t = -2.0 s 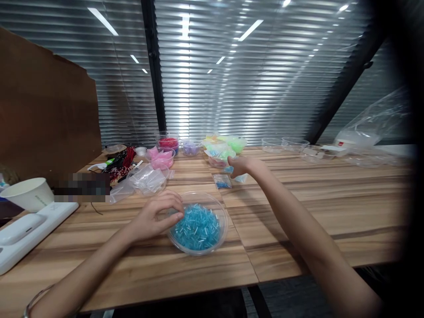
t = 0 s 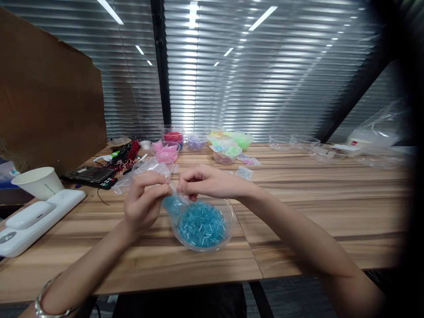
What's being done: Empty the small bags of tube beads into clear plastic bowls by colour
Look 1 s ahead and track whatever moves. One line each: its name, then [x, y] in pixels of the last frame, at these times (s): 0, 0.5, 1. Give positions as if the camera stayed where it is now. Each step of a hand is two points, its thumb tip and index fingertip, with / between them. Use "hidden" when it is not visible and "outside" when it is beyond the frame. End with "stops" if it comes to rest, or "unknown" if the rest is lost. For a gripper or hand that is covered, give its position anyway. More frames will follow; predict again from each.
small clear bag of blue tube beads: [172, 202] [175, 201] [180, 193]
right hand: [178, 192]/[190, 200] [179, 189]/[197, 193] [185, 179]/[197, 187]

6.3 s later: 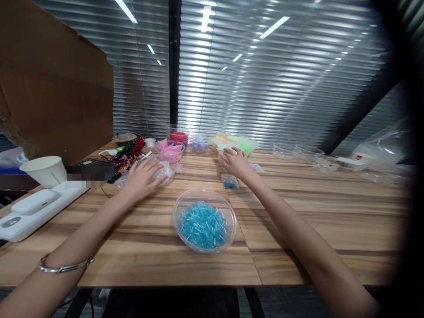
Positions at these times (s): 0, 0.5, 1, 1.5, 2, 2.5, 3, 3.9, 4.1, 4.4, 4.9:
small clear bag of blue tube beads: hidden hidden hidden [226, 146] [226, 144] [223, 146] [218, 153] [198, 173] [189, 178] [183, 181] [181, 176]
left hand: [165, 176]/[165, 166] [165, 176]/[165, 163] [165, 176]/[166, 161] [165, 176]/[166, 162] [165, 176]/[166, 163] [165, 176]/[166, 163] [165, 176]/[167, 164] [169, 179]/[174, 168] [173, 183]/[178, 173] [175, 186]/[180, 181] [176, 186]/[177, 186]
right hand: [224, 159]/[222, 154] [225, 157]/[226, 146] [224, 156]/[226, 142] [224, 156]/[227, 139] [226, 156]/[229, 137] [226, 155]/[227, 136] [222, 154]/[219, 141] [202, 169]/[190, 159] [194, 176]/[179, 169] [188, 180]/[173, 178] [187, 181]/[172, 177]

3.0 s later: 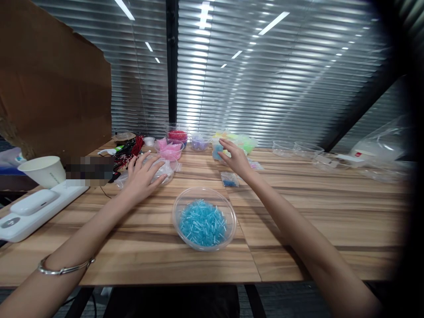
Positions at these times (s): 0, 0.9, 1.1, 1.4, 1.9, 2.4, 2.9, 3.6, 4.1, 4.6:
small clear bag of blue tube beads: [217, 151] [197, 172] [189, 176] [182, 180] [180, 174] [178, 168] [178, 171] stops
left hand: [165, 175]/[166, 162] [168, 177]/[173, 167] [173, 181]/[177, 172] [175, 184]/[179, 180] [176, 185]/[177, 184] [178, 181]/[172, 188] [176, 188]/[172, 197] [174, 190]/[173, 199] stops
right hand: [221, 152]/[218, 140] [201, 168]/[189, 158] [193, 174]/[179, 168] [187, 178]/[172, 177] [186, 179]/[171, 176] [182, 180]/[182, 178] [171, 199]/[180, 188] [177, 194]/[185, 195] [182, 194]/[187, 196] [182, 193]/[190, 197]

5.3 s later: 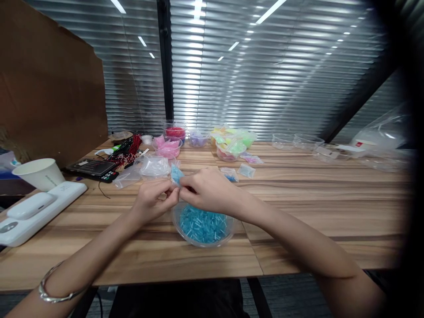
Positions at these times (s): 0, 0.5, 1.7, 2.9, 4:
small clear bag of blue tube beads: [176, 175] [179, 178] [192, 176] [183, 181] [192, 185]
left hand: [177, 189]/[174, 198] [176, 189]/[170, 200] [188, 194]/[183, 168] [185, 193]/[180, 173] [182, 187]/[181, 179]
right hand: [182, 189]/[191, 195] [189, 178]/[198, 186] [205, 174]/[217, 188] [198, 183]/[207, 195] [203, 169]/[201, 179]

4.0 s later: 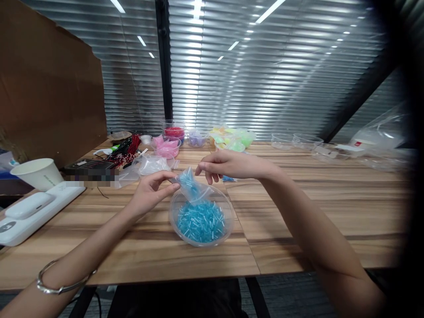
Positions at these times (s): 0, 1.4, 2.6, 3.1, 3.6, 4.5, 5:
small clear bag of blue tube beads: [189, 185] [192, 201] [194, 183] [194, 187] [194, 182] [192, 185] [159, 147]
left hand: [179, 186]/[179, 179] [179, 185]/[178, 183] [184, 191]/[182, 189] [185, 194]/[183, 194] [183, 188]/[181, 189] [184, 193]/[182, 194] [157, 164]/[155, 163]
right hand: [200, 169]/[199, 178] [190, 187]/[207, 190] [197, 171]/[210, 178] [193, 175]/[208, 180] [202, 173]/[217, 177] [201, 202]/[217, 201] [194, 179]/[210, 183]

